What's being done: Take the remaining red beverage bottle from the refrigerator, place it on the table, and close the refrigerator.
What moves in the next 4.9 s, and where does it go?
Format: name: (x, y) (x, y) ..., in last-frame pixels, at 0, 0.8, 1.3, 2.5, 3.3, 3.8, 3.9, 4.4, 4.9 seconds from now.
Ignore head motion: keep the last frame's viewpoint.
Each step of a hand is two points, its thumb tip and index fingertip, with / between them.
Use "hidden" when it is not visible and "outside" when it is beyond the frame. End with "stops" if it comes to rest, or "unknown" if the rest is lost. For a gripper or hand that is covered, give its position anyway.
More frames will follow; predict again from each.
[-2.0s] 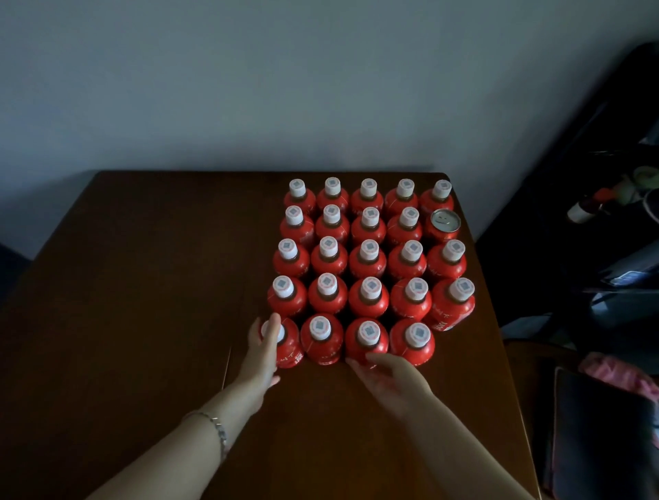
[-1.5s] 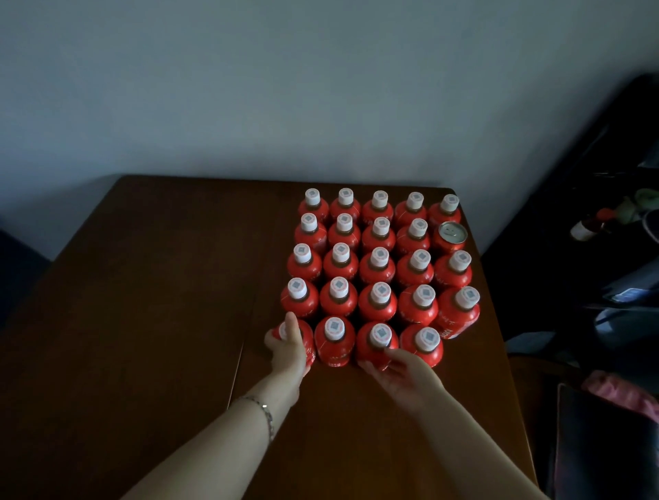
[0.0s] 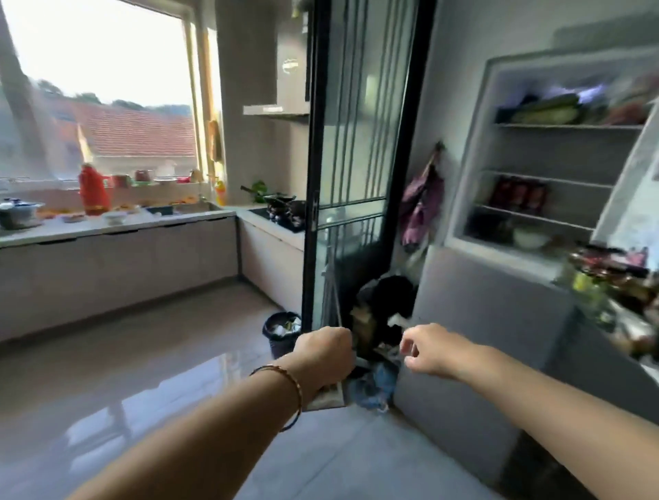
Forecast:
red juice bottle with white cap: (535, 197) (535, 197) (535, 197) (505, 200) (490, 204) (483, 205) (480, 207) (474, 207) (463, 211)
red juice bottle with white cap: (519, 194) (519, 194) (519, 194) hidden (519, 195) (512, 194) (508, 195) (501, 195) (490, 206)
left hand: (348, 346)/(345, 349) (481, 195)/(480, 198) (504, 195)/(506, 193) (516, 183)/(513, 182) (499, 183)/(495, 185) (495, 183)/(497, 182) (499, 183)/(496, 182) (509, 186)/(502, 185) (500, 190)/(489, 193)
right hand: (404, 358)/(397, 352) (526, 214)/(525, 217) (526, 207)/(527, 207) (490, 198)/(506, 194) (510, 196)/(532, 193) (500, 194)/(521, 190) (496, 195)/(515, 189) (488, 204)/(501, 188) (495, 194)/(504, 196)

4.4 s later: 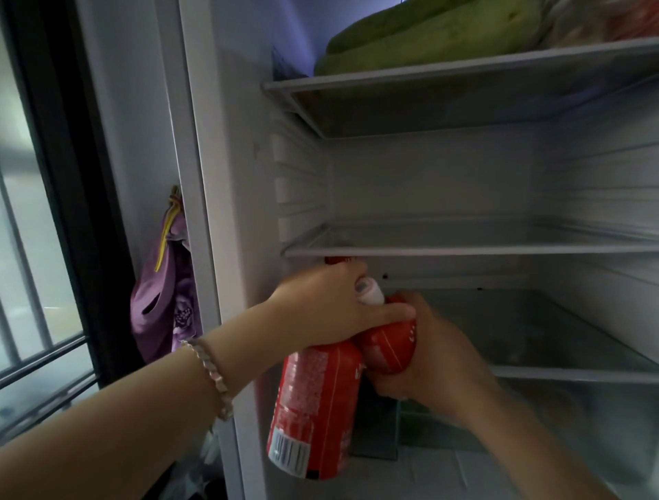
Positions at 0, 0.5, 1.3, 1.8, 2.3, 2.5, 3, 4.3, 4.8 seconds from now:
red juice bottle with white cap: (314, 402) (280, 428) (279, 427) (265, 452) (284, 463) (293, 487) outside hidden hidden
red juice bottle with white cap: (385, 332) (364, 375) (357, 371) (355, 398) (375, 405) (386, 411) outside hidden hidden
red juice bottle with white cap: (347, 272) (347, 272) (346, 289) (415, 319) (429, 336) (427, 340) outside hidden hidden
left hand: (415, 306)/(373, 294) (375, 313)/(341, 325) (373, 322)/(334, 332) (380, 346)/(340, 343) (395, 352)/(356, 351) (398, 360)/(356, 360) outside unknown
right hand: (362, 386)/(377, 306) (344, 299)/(360, 293) (317, 314)/(344, 283) (378, 291)/(421, 282) (405, 287)/(429, 281) (390, 283)/(412, 269) (429, 418)/(459, 413) unknown

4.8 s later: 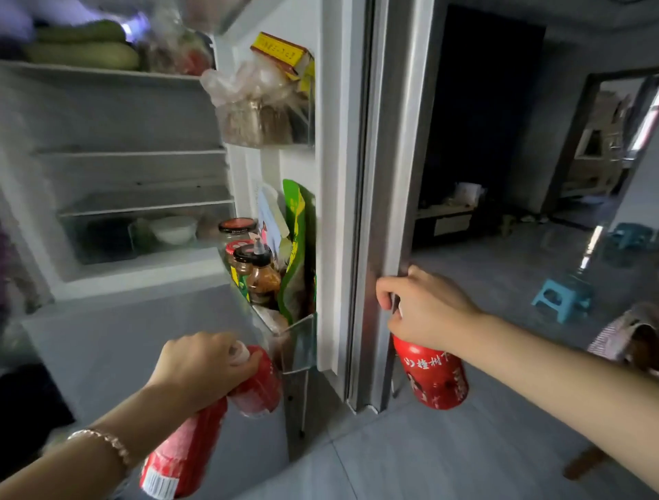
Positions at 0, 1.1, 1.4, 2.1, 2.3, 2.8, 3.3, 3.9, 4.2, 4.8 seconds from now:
red juice bottle with white cap: (185, 443) outside outside outside outside outside hidden hidden hidden hidden
red juice bottle with white cap: (253, 381) outside outside outside outside outside hidden hidden hidden hidden
red juice bottle with white cap: (430, 366) outside (7, 290) outside outside outside hidden hidden hidden hidden
gray refrigerator door with magnets: (329, 206) (41, 148) (49, 143) (29, 141) (29, 141) (29, 141) hidden hidden hidden hidden
left hand: (265, 344)/(228, 355) outside outside outside outside outside unknown
right hand: (391, 308)/(383, 307) outside outside outside outside outside unknown

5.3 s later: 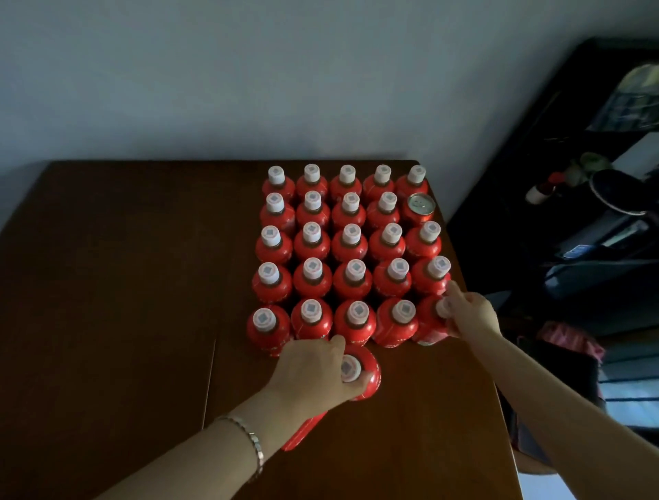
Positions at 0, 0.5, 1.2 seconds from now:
red juice bottle with white cap: (304, 423) (309, 413) (269, 372)
red juice bottle with white cap: (358, 372) (360, 368) (318, 365)
left hand: (375, 365)/(346, 347) (379, 361)/(346, 348) (288, 387)/(252, 341)
right hand: (449, 283)/(446, 303) (399, 374)/(393, 358) (291, 381)/(332, 338)

